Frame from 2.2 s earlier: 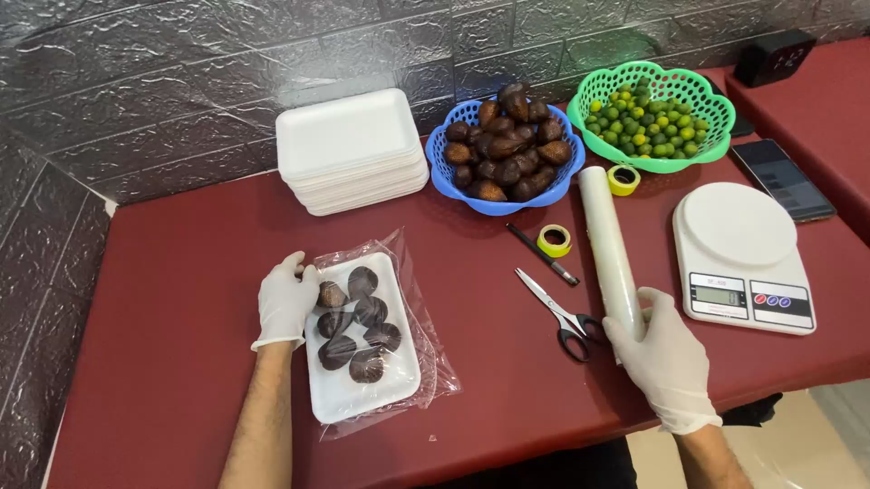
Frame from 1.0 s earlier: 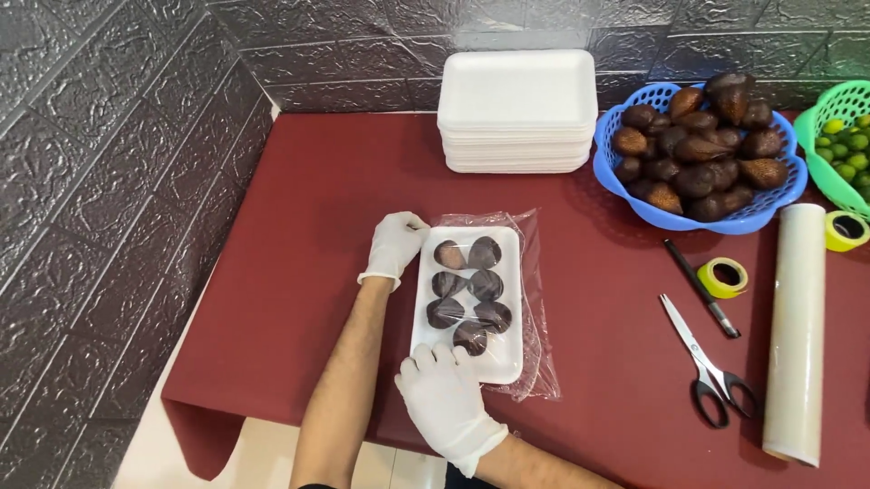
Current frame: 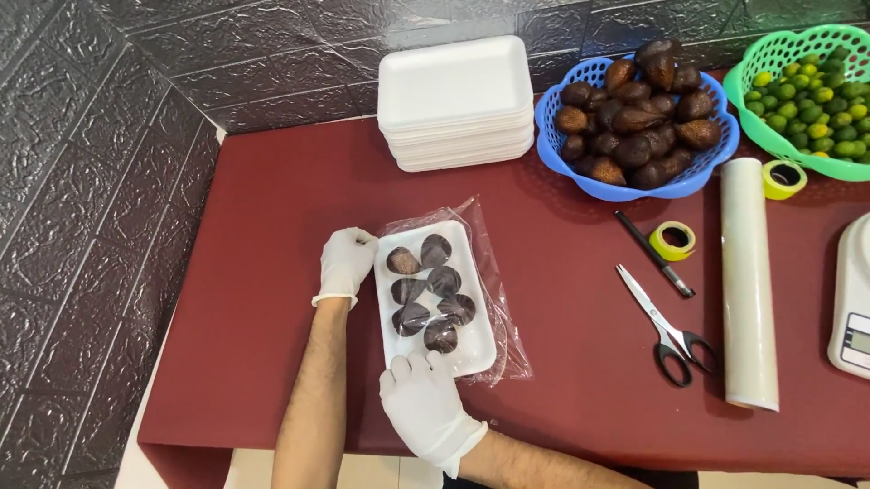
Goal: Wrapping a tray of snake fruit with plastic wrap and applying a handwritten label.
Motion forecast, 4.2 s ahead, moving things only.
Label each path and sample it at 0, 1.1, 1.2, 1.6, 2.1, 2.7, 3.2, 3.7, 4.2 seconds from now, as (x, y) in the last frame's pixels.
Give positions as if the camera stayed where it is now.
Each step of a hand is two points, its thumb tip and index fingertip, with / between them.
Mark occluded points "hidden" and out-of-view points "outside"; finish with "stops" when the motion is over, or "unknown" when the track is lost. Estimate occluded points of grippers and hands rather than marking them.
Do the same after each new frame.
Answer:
white foam tray of snake fruit: (434, 300) (421, 316) (420, 320) (427, 325) (432, 333) stops
clear sheet of plastic wrap: (451, 293) (430, 304) (430, 308) (434, 314) stops
left hand: (364, 250)/(378, 250) (325, 324)/(327, 303) (328, 335)/(328, 312) (343, 366)/(334, 345) (351, 379)/(340, 360) (343, 268)/(348, 249) (364, 263)/(363, 265) (355, 255)/(358, 255) (350, 257)/(356, 246)
right hand: (412, 383)/(403, 395) (473, 390)/(467, 406) (483, 389)/(478, 403) (511, 378)/(504, 382) (524, 379)/(512, 382) (542, 283)/(541, 274) (540, 279)/(542, 277) (526, 259)/(522, 264) (529, 255)/(512, 260)

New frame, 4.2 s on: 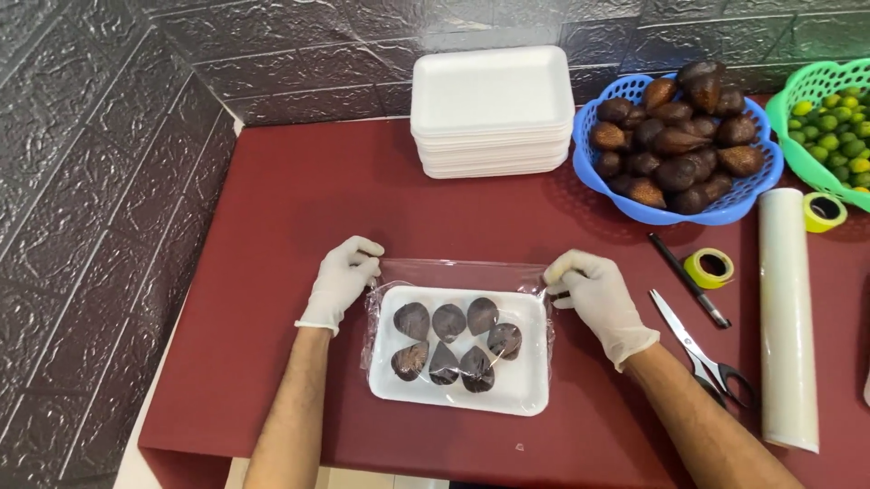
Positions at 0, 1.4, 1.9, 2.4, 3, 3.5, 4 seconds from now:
left hand: (373, 264)/(380, 253) (383, 289)/(383, 293) (382, 281)/(386, 284) (385, 276)/(382, 279) (371, 276)/(370, 286) stops
right hand: (562, 275)/(545, 279) (534, 308)/(534, 280) (527, 299)/(529, 269) (528, 292)/(537, 258) (529, 288)/(528, 249) (580, 273)/(572, 285) (545, 274)/(544, 287)

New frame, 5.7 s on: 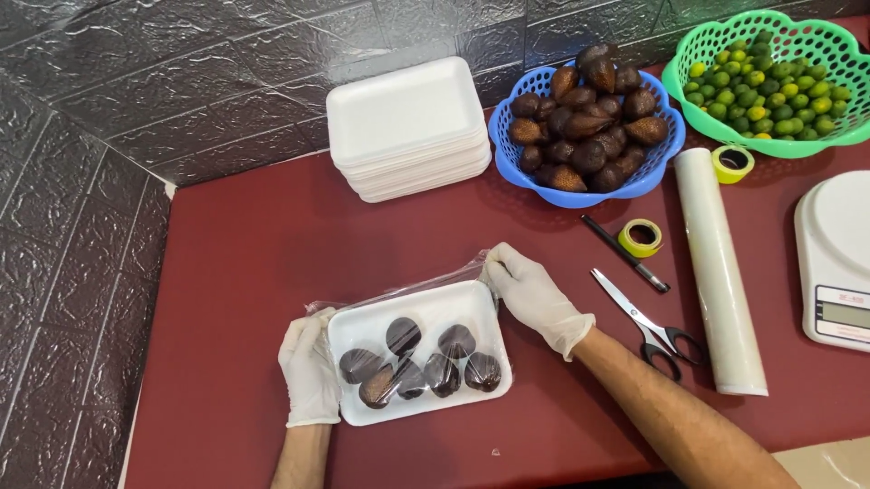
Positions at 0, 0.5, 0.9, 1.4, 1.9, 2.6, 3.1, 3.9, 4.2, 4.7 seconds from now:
white foam tray of snake fruit: (419, 353) (421, 352) (423, 354) (443, 353) (441, 354) (440, 343) (441, 342) (443, 339) (442, 340) (441, 347)
clear sheet of plastic wrap: (415, 341) (418, 341) (419, 344) (440, 342) (437, 343) (435, 335) (436, 333) (438, 332) (439, 335) (440, 343)
left hand: (323, 321)/(324, 325) (328, 320)/(328, 322) (337, 317)/(334, 324) (354, 319)/(353, 324) (351, 316)/(347, 328) (345, 322)/(345, 326) (346, 327)/(344, 333) (342, 323)/(343, 326) (336, 326)/(321, 321) (341, 334)/(345, 316)
right hand: (495, 268)/(497, 281) (495, 267)/(497, 282) (499, 273)/(495, 282) (520, 270)/(512, 280) (513, 265)/(512, 278) (506, 259)/(497, 261) (503, 252)/(499, 253) (486, 252)/(486, 246) (490, 259)/(479, 253) (497, 281)/(478, 279)

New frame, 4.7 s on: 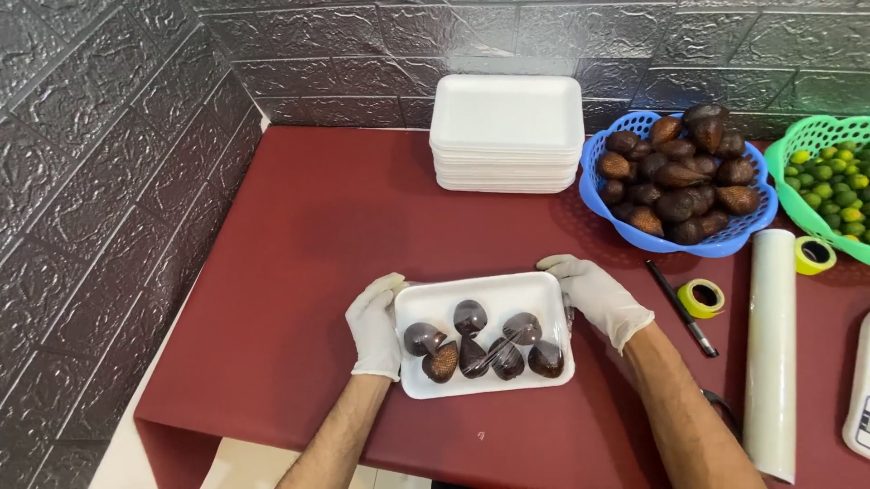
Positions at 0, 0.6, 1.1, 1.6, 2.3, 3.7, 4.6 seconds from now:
left hand: (394, 294)/(403, 279) (396, 295)/(402, 282) (394, 295)/(402, 281) (397, 296)/(402, 282) (390, 295)/(404, 283) (399, 322)/(401, 320) (399, 307)/(393, 304)
right hand: (556, 291)/(536, 284) (557, 307)/(537, 289) (562, 275)/(547, 272) (567, 296)/(552, 297) (548, 316)/(542, 315) (575, 308)/(572, 311) (570, 311)/(569, 325)

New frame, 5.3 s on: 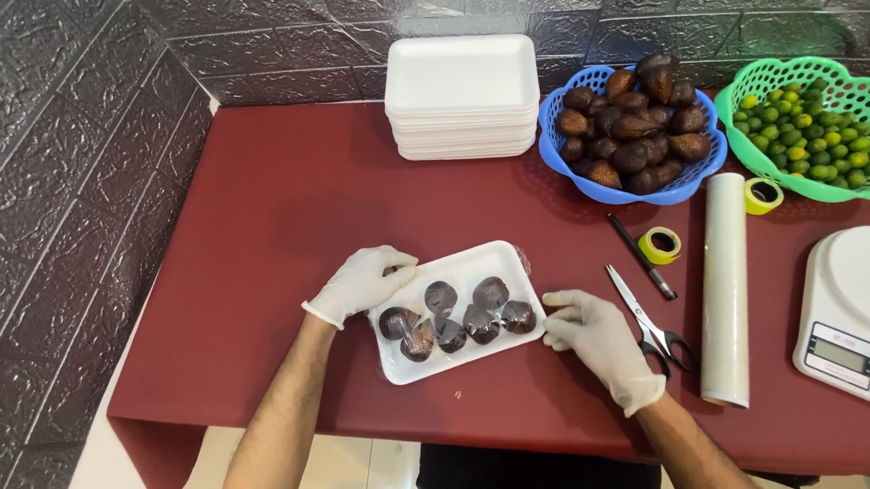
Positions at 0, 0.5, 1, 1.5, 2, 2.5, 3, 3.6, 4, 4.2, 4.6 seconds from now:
white foam tray of snake fruit: (455, 312) (451, 315) (450, 314) (449, 315) (449, 314) (459, 315) (479, 315) (488, 319) stops
clear sheet of plastic wrap: (457, 311) (451, 314) (450, 313) (449, 314) (449, 313) (459, 314) (479, 315) (488, 319) stops
left hand: (411, 272)/(416, 265) (373, 366)/(394, 293) (394, 363)/(399, 301) (394, 353)/(391, 318) (391, 349)/(383, 304) (370, 334)/(379, 310) (406, 363)/(419, 344) (448, 238)/(458, 233) (459, 234)/(462, 232) (454, 234)/(457, 234) (452, 230)/(455, 231)
right hand: (549, 328)/(545, 304) (542, 299)/(535, 273) (527, 308)/(523, 283) (526, 302)/(521, 283) (529, 299)/(524, 278) (544, 271)/(532, 250) (534, 237)/(522, 229) (501, 229)/(496, 221) (482, 231)/(480, 229) (480, 236)/(478, 235) (512, 238)/(513, 240)

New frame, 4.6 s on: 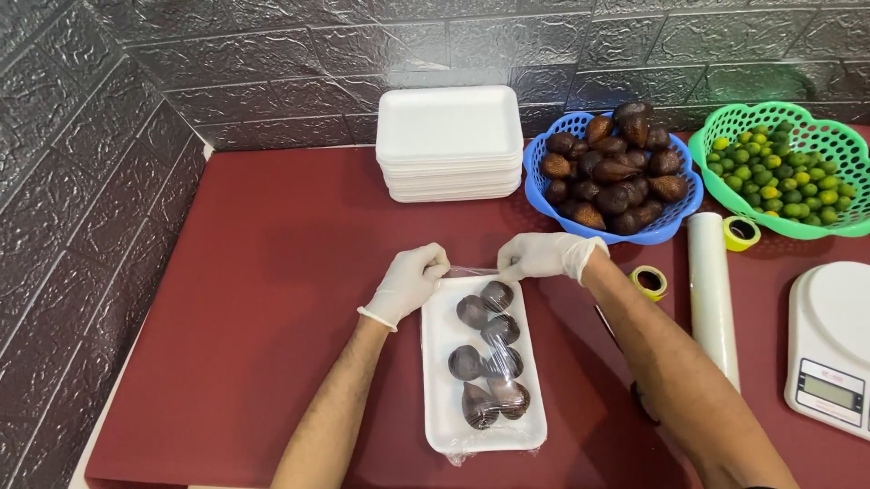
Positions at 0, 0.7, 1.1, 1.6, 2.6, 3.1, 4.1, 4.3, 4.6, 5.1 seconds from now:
clear sheet of plastic wrap: (483, 359) (483, 358) (482, 355) (482, 361) (479, 369) (482, 374) (480, 376) (480, 369) (479, 351) (485, 358)
left hand: (442, 270)/(446, 271) (434, 276)/(440, 273) (437, 265)/(441, 263) (437, 279)/(434, 274) (432, 283)/(430, 274) (429, 302)/(436, 285) (427, 293)/(429, 293) (428, 288)/(429, 287) (418, 284)/(418, 280) (427, 273)/(426, 275)
right hand: (502, 277)/(502, 279) (505, 273)/(502, 267) (506, 266)/(506, 262) (504, 267)/(495, 261) (510, 277)/(491, 278) (500, 287)/(492, 282) (501, 287)/(495, 293) (501, 280)/(496, 285) (486, 262)/(484, 257) (548, 393)/(555, 365)

